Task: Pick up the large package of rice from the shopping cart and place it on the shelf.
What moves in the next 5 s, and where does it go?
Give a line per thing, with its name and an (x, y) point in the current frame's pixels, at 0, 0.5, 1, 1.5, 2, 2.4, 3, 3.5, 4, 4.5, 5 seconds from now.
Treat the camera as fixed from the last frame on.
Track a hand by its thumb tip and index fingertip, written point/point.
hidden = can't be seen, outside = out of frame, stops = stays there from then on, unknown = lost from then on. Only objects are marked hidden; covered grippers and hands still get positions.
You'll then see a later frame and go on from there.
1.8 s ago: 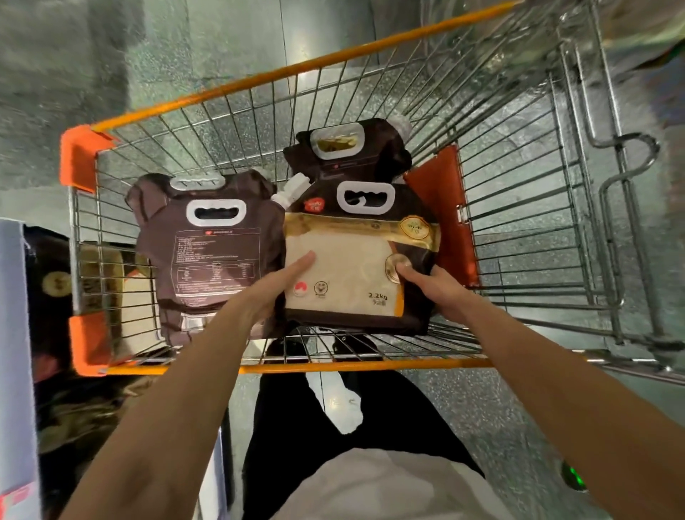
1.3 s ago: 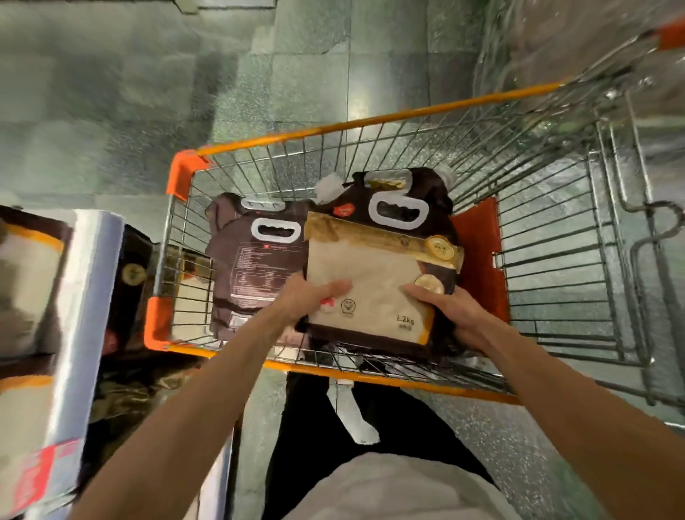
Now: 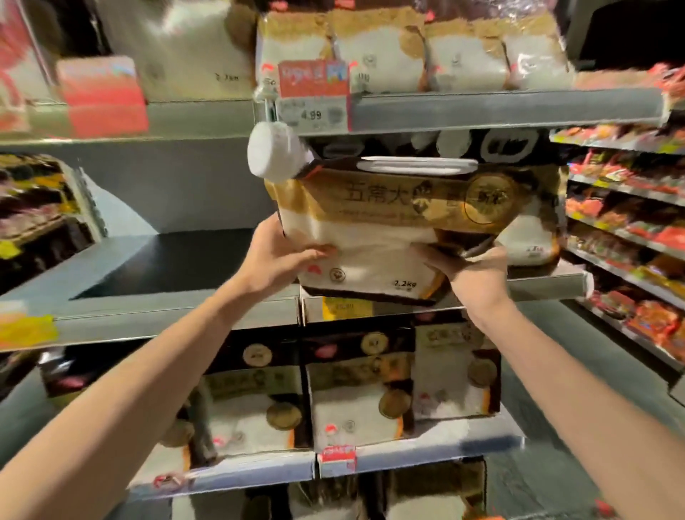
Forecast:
brown and gold 2.2kg rice bag: (385, 227) (348, 228) (347, 220) (349, 215) (352, 216) (349, 215) (344, 207) (344, 207) hidden hidden hidden
left hand: (330, 255)/(312, 229) (308, 247)/(293, 229) (310, 270)/(292, 229) (326, 246)/(301, 212) (335, 236)/(299, 212) (327, 248)/(328, 192) (353, 238)/(348, 229) (523, 461)/(526, 467) outside outside outside
right hand: (429, 244)/(428, 230) (362, 229)/(383, 229) (346, 233)/(376, 243) (354, 214)/(368, 210) (355, 206)/(402, 192) (353, 235)/(368, 182) (373, 250)/(377, 234) (591, 517)/(592, 501) outside outside outside

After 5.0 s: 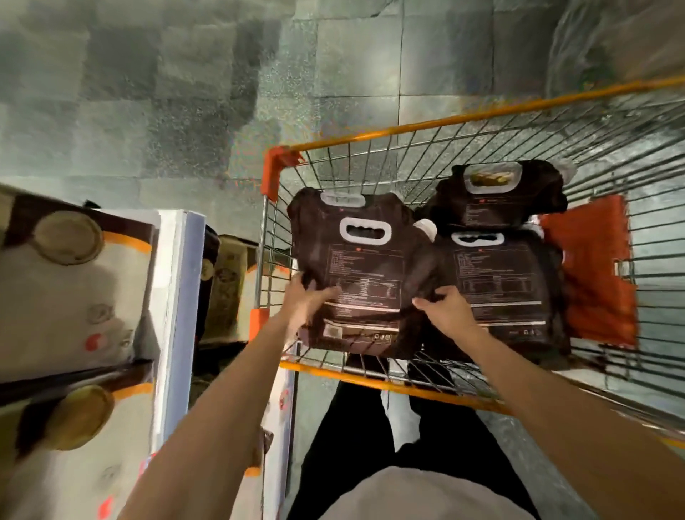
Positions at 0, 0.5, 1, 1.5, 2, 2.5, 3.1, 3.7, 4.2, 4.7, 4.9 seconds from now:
brown and gold 2.2kg rice bag: (362, 281) (364, 284) (364, 284) (370, 285) (336, 266) (390, 303) (426, 283) (425, 279) (462, 275) (470, 273) (472, 275)
left hand: (339, 297)/(314, 280) (344, 281)/(325, 284) (343, 282)/(323, 280) (353, 302)/(345, 287) (323, 279)/(301, 266) (390, 273)/(382, 267) (384, 279)/(367, 271) (376, 270)/(359, 276) (401, 276)/(395, 286) (434, 267)/(426, 285) (446, 274)/(431, 282)
right hand: (412, 300)/(435, 295) (394, 310)/(404, 327) (404, 300)/(424, 309) (421, 296)/(422, 309) (398, 255)/(372, 278) (437, 280)/(400, 288) (453, 297)/(462, 298) (446, 295)/(465, 289) (488, 286)/(496, 283) (497, 285)/(500, 290) (503, 288)/(502, 292)

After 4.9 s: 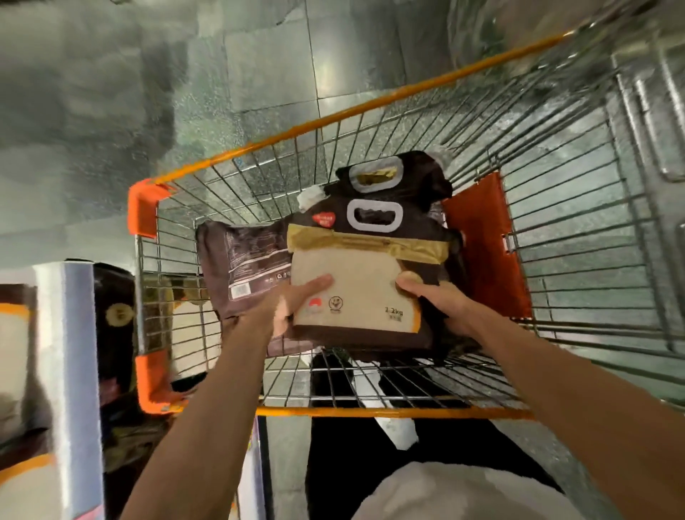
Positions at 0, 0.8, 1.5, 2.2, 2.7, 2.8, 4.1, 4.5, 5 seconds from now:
brown and gold 2.2kg rice bag: (366, 273) (68, 161) hidden outside outside outside outside outside outside
left hand: (334, 280)/(328, 289) outside unknown
right hand: (395, 282)/(402, 284) outside/(7, 254) unknown

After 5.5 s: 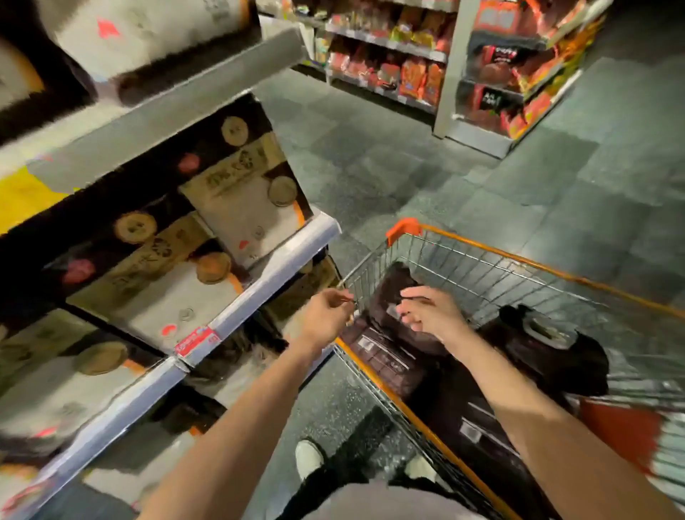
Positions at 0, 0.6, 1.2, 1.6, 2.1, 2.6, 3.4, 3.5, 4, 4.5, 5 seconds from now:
brown and gold 2.2kg rice bag: (487, 423) (487, 423) (491, 425) (492, 427) (495, 427) (448, 357) (476, 385) (486, 388) (495, 415) (491, 416) (508, 391)
left hand: (350, 310)/(354, 305) (455, 402)/(453, 397) (475, 403)/(452, 395) (482, 408)/(467, 402) (495, 409)/(471, 406) (451, 346)/(436, 334) (469, 380)/(469, 380) (472, 380)/(473, 375) (473, 376)/(445, 370) (479, 381)/(463, 395) (503, 386)/(484, 382)
right hand: (402, 311)/(401, 299) (515, 452)/(523, 452) (537, 430)/(567, 465) (545, 425)/(556, 458) (539, 437)/(554, 450) (497, 371)/(493, 381) (565, 394)/(511, 385) (525, 392)/(503, 390) (531, 435)/(539, 445) (534, 429)/(537, 454) (550, 419)/(541, 420)

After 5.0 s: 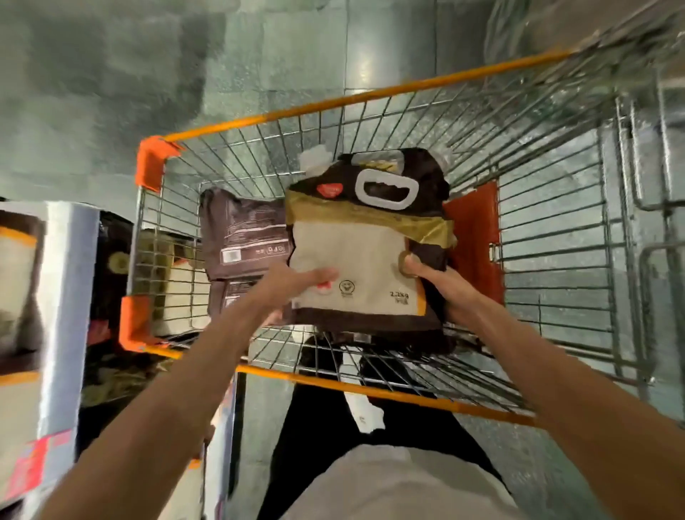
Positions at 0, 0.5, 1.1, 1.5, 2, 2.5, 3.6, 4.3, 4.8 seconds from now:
brown and gold 2.2kg rice bag: (366, 252) (38, 202) hidden hidden hidden hidden hidden hidden hidden
left hand: (340, 274)/(330, 275) (27, 324)/outside unknown
right hand: (400, 263)/(400, 262) (120, 200)/(134, 156) unknown

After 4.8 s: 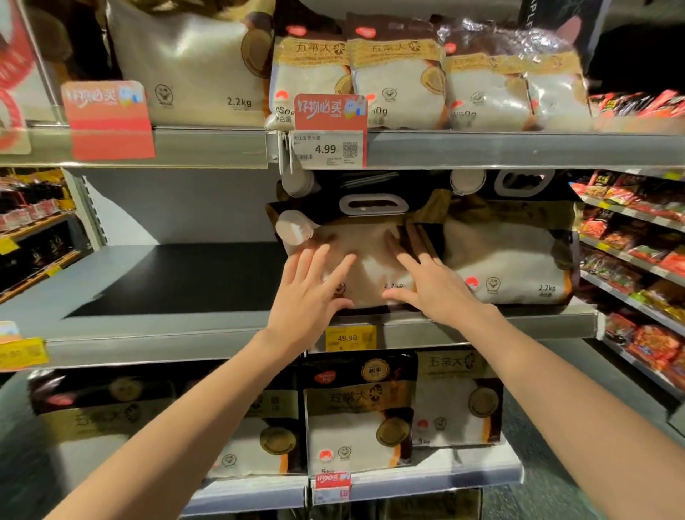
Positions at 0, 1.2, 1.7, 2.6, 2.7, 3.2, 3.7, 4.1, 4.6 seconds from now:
left hand: (348, 298)/(344, 252) outside outside outside outside outside outside outside outside
right hand: (384, 289)/(396, 249) outside outside outside outside outside outside outside outside

